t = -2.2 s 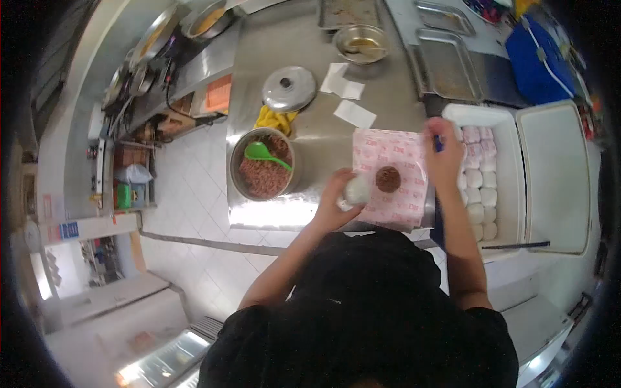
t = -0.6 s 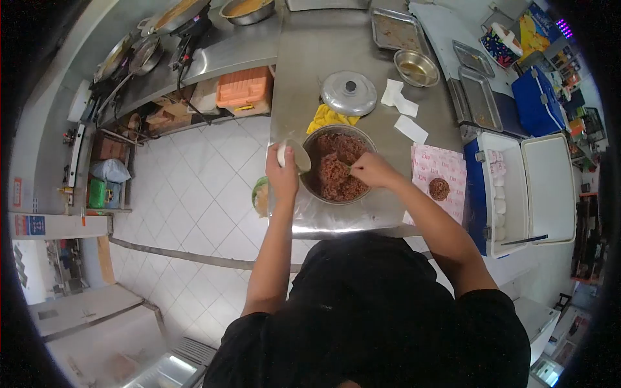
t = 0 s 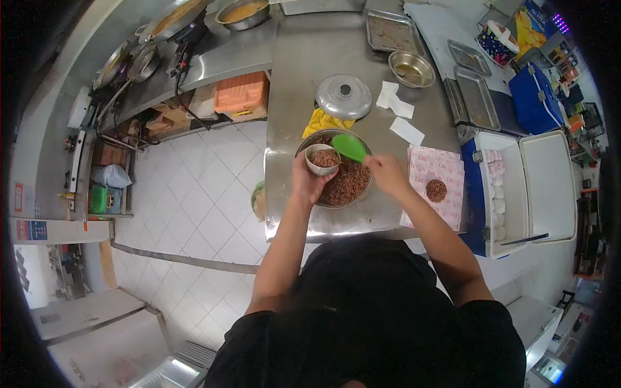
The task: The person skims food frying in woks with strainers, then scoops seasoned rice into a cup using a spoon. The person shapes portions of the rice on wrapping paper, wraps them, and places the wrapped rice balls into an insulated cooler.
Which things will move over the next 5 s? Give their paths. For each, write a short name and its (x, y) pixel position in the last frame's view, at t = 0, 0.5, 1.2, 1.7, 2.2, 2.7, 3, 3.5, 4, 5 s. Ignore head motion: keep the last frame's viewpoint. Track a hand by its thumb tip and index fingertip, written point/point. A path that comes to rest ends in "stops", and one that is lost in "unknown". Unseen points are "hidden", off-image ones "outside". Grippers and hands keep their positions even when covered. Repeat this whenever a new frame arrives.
small white cup: (322, 159) (305, 165) (316, 174) (315, 178) (373, 211) (372, 202) stops
green rice spoon: (350, 147) (346, 186) (334, 164) (332, 157) stops
left hand: (308, 150)/(323, 145) (296, 158)/(293, 152) (301, 160)/(309, 160) (307, 172)/(308, 163) (392, 223)/(371, 207) (436, 235)/(439, 215) (456, 214)/(455, 192) (455, 210)/(455, 186) (446, 214)/(438, 197) (430, 186)/(430, 180)
right hand: (365, 163)/(365, 171) (360, 187)/(365, 188) (352, 178)/(353, 171) (345, 163)/(353, 165) (445, 231)/(446, 224) (462, 193)/(460, 190) (458, 202)/(456, 206) (455, 179)/(455, 171) (446, 198)/(445, 194) (450, 193)/(449, 191)

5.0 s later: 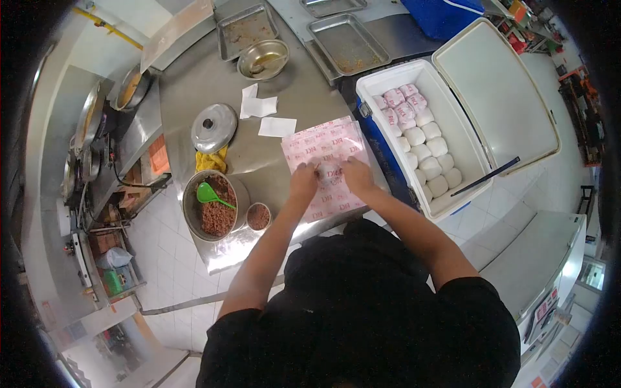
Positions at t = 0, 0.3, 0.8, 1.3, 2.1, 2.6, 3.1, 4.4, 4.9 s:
small white cup: (258, 216) (258, 216) (258, 216) (258, 216) (335, 166) (167, 227) (176, 215) (199, 208) (182, 220)
green rice spoon: (208, 194) (208, 194) (208, 194) (208, 194) (208, 194) (204, 194) (226, 185) (204, 181) (213, 189)
rice portion with pink printed wrapper: (330, 174) (332, 161) (363, 155) (395, 131) (404, 130) (396, 121) stops
left hand: (315, 172)/(313, 167) (327, 168)/(325, 166) (356, 173)/(337, 151) (282, 216)/(243, 223) (340, 178)/(336, 152) (163, 236)/(158, 227) (177, 214)/(166, 210) (182, 207)/(192, 198) (174, 224)/(168, 217)
right hand: (343, 169)/(344, 167) (332, 161)/(341, 161) (373, 158)/(376, 151) (397, 128)/(402, 127) (404, 128)/(412, 121) (212, 202)/(207, 196) (221, 199)/(228, 198) (203, 200)/(211, 200) (210, 198)/(218, 197)

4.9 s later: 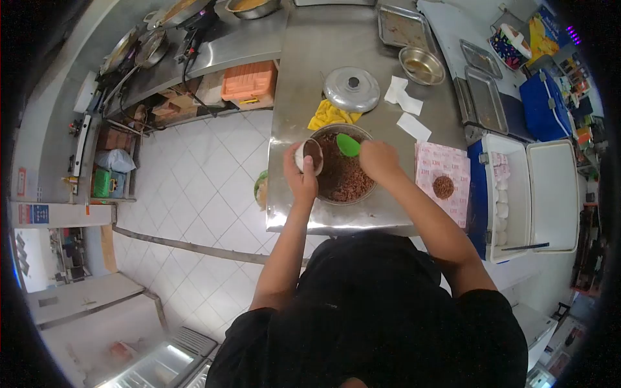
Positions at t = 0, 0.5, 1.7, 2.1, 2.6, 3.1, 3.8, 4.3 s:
small white cup: (310, 157) (306, 155) (321, 169) (359, 202) (391, 194) (392, 200) stops
green rice spoon: (348, 145) (329, 184) (330, 152) (325, 173) stops
left hand: (307, 156)/(297, 144) (303, 155)/(293, 143) (314, 161)/(311, 158) (377, 222)/(356, 183) (411, 208)/(389, 196) (425, 227)/(430, 214) (453, 227)/(459, 204) (458, 217)/(459, 192)
right hand: (361, 154)/(366, 158) (345, 189)/(348, 187) (343, 166)/(350, 172) (403, 180)/(404, 174) (454, 237)/(453, 224) (453, 225)/(452, 219) (462, 195)/(462, 194) (460, 174)/(464, 168)

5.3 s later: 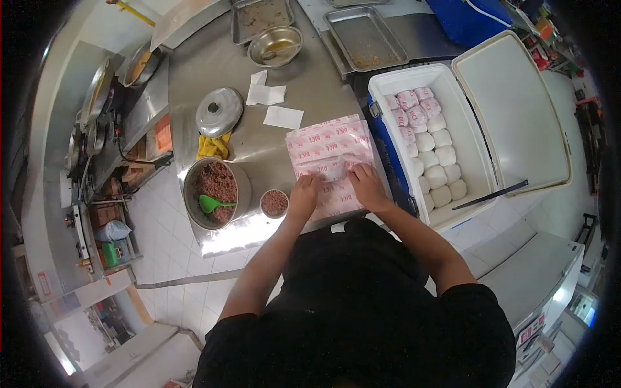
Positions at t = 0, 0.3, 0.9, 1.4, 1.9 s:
small white cup: (274, 204) (274, 204) (274, 204) (274, 204) (313, 186)
rice portion with pink printed wrapper: (333, 170) (332, 168) (362, 158) (425, 134) (425, 139)
left hand: (317, 187)/(319, 178) (316, 167)/(316, 160) (364, 151)/(354, 144) (294, 215)/(262, 192) (327, 201)/(286, 169)
right hand: (352, 178)/(351, 171) (347, 162)/(349, 161) (362, 167)/(371, 160) (421, 130)/(429, 126) (335, 174)/(334, 168)

